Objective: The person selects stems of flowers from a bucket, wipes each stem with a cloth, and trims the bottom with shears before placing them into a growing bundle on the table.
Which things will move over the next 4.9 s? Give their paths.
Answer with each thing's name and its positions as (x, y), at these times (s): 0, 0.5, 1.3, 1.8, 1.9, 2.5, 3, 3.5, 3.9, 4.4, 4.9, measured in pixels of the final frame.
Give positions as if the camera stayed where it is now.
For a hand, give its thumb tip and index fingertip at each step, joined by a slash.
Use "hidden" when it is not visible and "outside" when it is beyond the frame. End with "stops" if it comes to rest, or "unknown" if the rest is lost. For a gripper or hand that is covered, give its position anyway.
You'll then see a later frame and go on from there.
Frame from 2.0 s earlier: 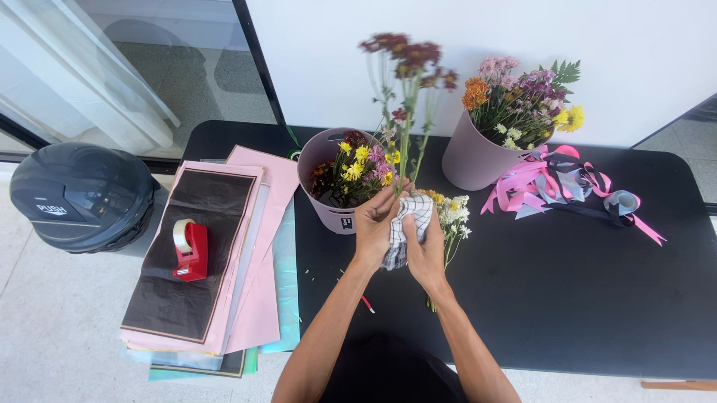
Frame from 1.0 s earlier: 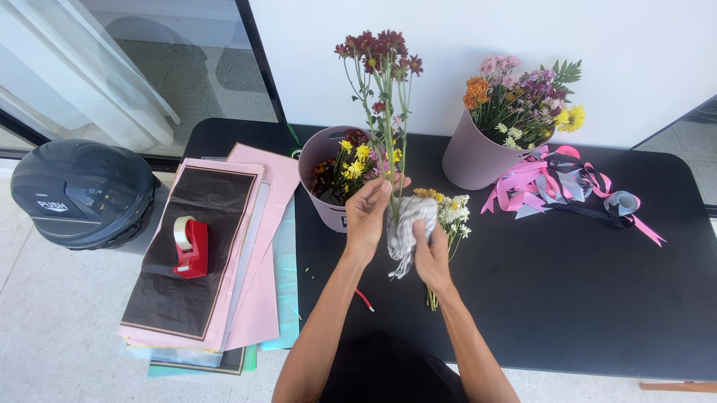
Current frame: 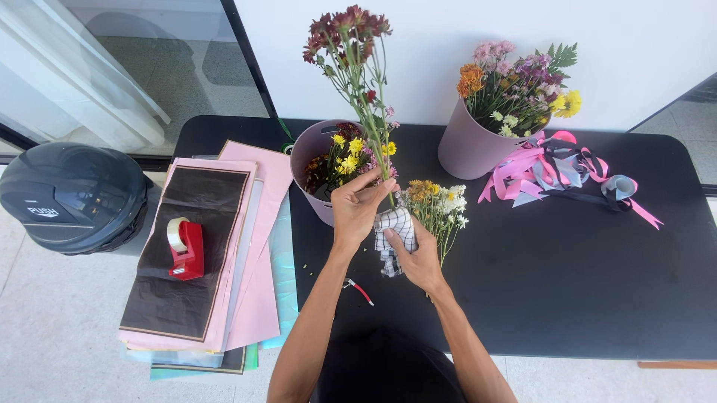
large dark red chrysanthemum spray: (364, 95) (363, 94) (304, 85) (280, 116) (269, 120) (262, 157) (276, 173) (268, 185) (273, 191) (300, 189) (331, 201)
checkered cloth: (393, 236) (394, 245) (416, 243) (361, 259) (346, 272) (274, 299) stops
red-handled shears: (355, 289) (355, 289) (355, 289) (355, 289) (355, 289) (355, 289) (342, 272) (390, 253) (401, 248) (385, 269) (376, 292)
left hand: (393, 182)/(390, 166) (387, 189)/(389, 173) (352, 161)/(358, 154) (326, 170)/(330, 163) (312, 177)/(318, 171) (310, 208)/(313, 202) (333, 217)/(333, 210) (345, 215)/(344, 209) (353, 220)/(352, 214) (349, 231)/(350, 226) (350, 245)/(353, 241)
right hand: (389, 232)/(387, 235) (396, 235)/(393, 250) (423, 241)/(423, 225) (358, 253)/(361, 255) (347, 264)/(353, 252) (315, 297)/(323, 274) (336, 300)/(360, 280) (372, 265)/(370, 265) (379, 253)/(372, 263) (368, 276)/(368, 289) (365, 296)/(369, 306)

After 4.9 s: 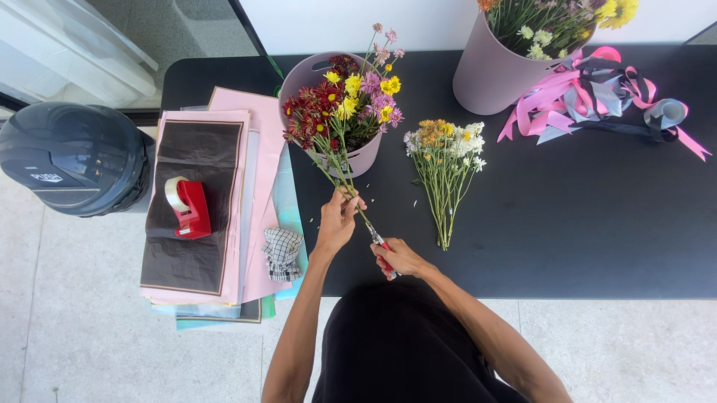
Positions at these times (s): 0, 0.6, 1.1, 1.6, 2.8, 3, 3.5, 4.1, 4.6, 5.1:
large dark red chrysanthemum spray: (329, 151) (338, 155) (394, 171) (431, 165) (449, 173) (449, 175) (449, 175) (443, 166) stops
yellow chrysanthemum spray: (347, 96) (347, 96) (347, 96) (347, 96) (347, 96) (347, 96) (347, 96) (347, 96) (355, 102) (324, 70)
left hand: (353, 198)/(357, 194) (351, 207)/(356, 203) (394, 227)/(397, 220) (436, 220)/(435, 213) (447, 231)/(442, 222) (439, 230)/(436, 225) (445, 241)/(440, 233) (324, 142)/(324, 136) (337, 135)/(339, 124) (317, 97)/(315, 104)
right hand: (373, 249)/(376, 259) (378, 254)/(388, 262) (382, 272)/(391, 241) (383, 269)/(400, 237) (445, 239)/(450, 237) (443, 235)/(449, 231) (443, 234)/(451, 233) (442, 235)/(455, 223) (436, 242)/(447, 230) (420, 228)/(431, 216)

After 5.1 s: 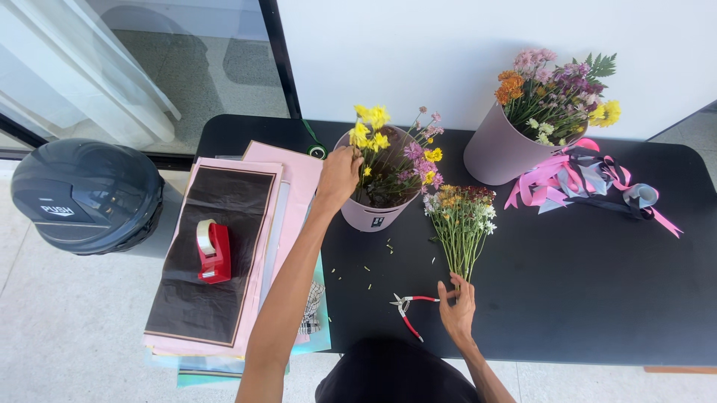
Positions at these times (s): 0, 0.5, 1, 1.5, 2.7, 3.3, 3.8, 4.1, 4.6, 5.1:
checkered cloth: (313, 308) (313, 308) (313, 308) (313, 308) (313, 308) (304, 311) (363, 257) (394, 187) (398, 207) (353, 277)
yellow chrysanthemum spray: (369, 137) (346, 114) (344, 107) (321, 114) (309, 122) (257, 132) (279, 121) (331, 113) (292, 101) (310, 123)
left hand: (361, 158)/(356, 163) (359, 137)/(357, 127) (361, 172)/(338, 150) (366, 169)/(363, 153) (359, 164)/(354, 155) (316, 171)/(308, 159) (334, 171)/(330, 156) (380, 163)/(382, 149) (360, 141)/(351, 129) (358, 171)/(352, 158)
right hand: (441, 283)/(450, 273) (376, 180)/(388, 160) (365, 185)/(361, 188) (363, 204)/(391, 167) (353, 222)/(381, 184) (304, 299)/(299, 264) (378, 253)/(369, 238) (406, 193)/(401, 163) (397, 202)/(405, 182) (348, 273)/(357, 260)

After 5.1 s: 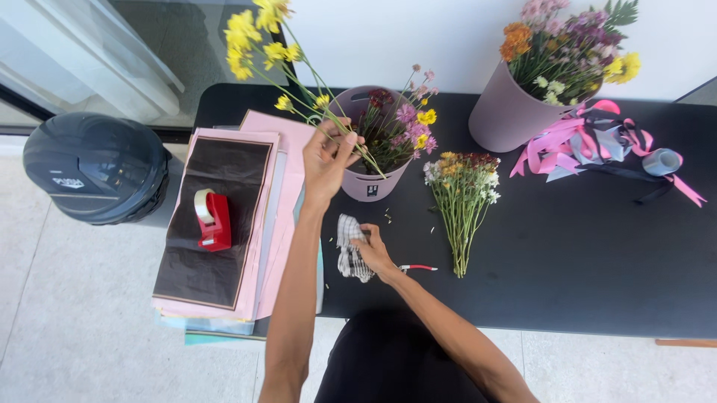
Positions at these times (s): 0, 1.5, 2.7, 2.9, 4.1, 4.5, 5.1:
checkered cloth: (353, 246) (433, 195) (396, 192) (390, 197) (294, 288) stops
red-handled shears: (408, 270) (408, 270) (408, 270) (408, 270) (403, 277) (400, 253) (382, 230)
yellow chrysanthemum spray: (298, 84) (313, 104) (340, 103) (334, 92) (321, 117) (311, 124) (302, 136)
left hand: (350, 135)/(344, 122) (368, 151)/(364, 142) (383, 157)/(384, 149) (374, 148)/(377, 141) (360, 163)/(358, 151) (358, 169)/(355, 157) (352, 176)/(348, 166)
right hand: (347, 242)/(358, 230) (437, 192)/(456, 174) (393, 174)/(386, 172) (387, 184)/(383, 178) (401, 307)/(416, 260) (398, 259)/(386, 246) (375, 219)/(361, 233)

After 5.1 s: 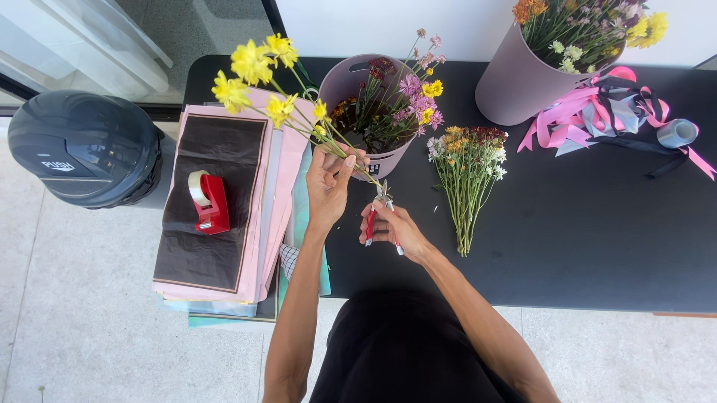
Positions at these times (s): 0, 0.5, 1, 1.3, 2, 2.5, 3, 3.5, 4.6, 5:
red-handled shears: (383, 213) (379, 238) (396, 262) (400, 262) (410, 265) stops
yellow chrysanthemum spray: (296, 114) (345, 137) (364, 150) (427, 172) (472, 181) (471, 183) (463, 183) (456, 185) (445, 188) (439, 183)
left hand: (351, 157)/(346, 146) (357, 183)/(361, 176) (374, 202)/(376, 189) (424, 221)/(425, 211) (464, 215)/(457, 206) (464, 220)/(451, 204) (459, 224)/(447, 211) (454, 222)/(450, 216) (452, 223)/(438, 218) (452, 222)/(436, 215)
right hand: (375, 201)/(362, 215) (368, 230)/(370, 250) (392, 275)/(401, 255) (398, 278)/(410, 252) (457, 270)/(457, 267) (477, 245)/(477, 245) (460, 239)/(464, 236) (460, 236)/(462, 239) (468, 244)/(468, 243) (469, 246)/(471, 244)

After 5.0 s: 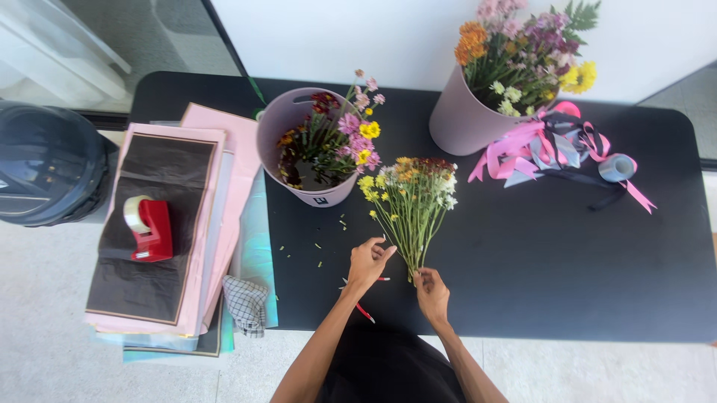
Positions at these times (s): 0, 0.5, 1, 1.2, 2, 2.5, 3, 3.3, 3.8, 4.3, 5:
small dark red flower sprig: (322, 112) (319, 113) (312, 96) (283, 82) (248, 136) (231, 139) (210, 163) (220, 161) stops
left hand: (397, 248)/(384, 240) (309, 138)/(307, 135) (306, 132)/(300, 134) (289, 116)/(282, 126) (272, 160)/(272, 152) (287, 164)/(286, 157) (271, 161)/(270, 154) (273, 161)/(270, 156) (275, 162)/(273, 155) stops
right hand: (415, 272)/(418, 270) (390, 279)/(390, 280) (390, 279)/(389, 281) (381, 269)/(380, 271) (294, 165)/(293, 158) (295, 180)/(292, 170) (259, 206)/(295, 153) (258, 205)/(307, 156) (270, 205)/(310, 156) (292, 193)/(306, 155) (286, 202)/(298, 159)

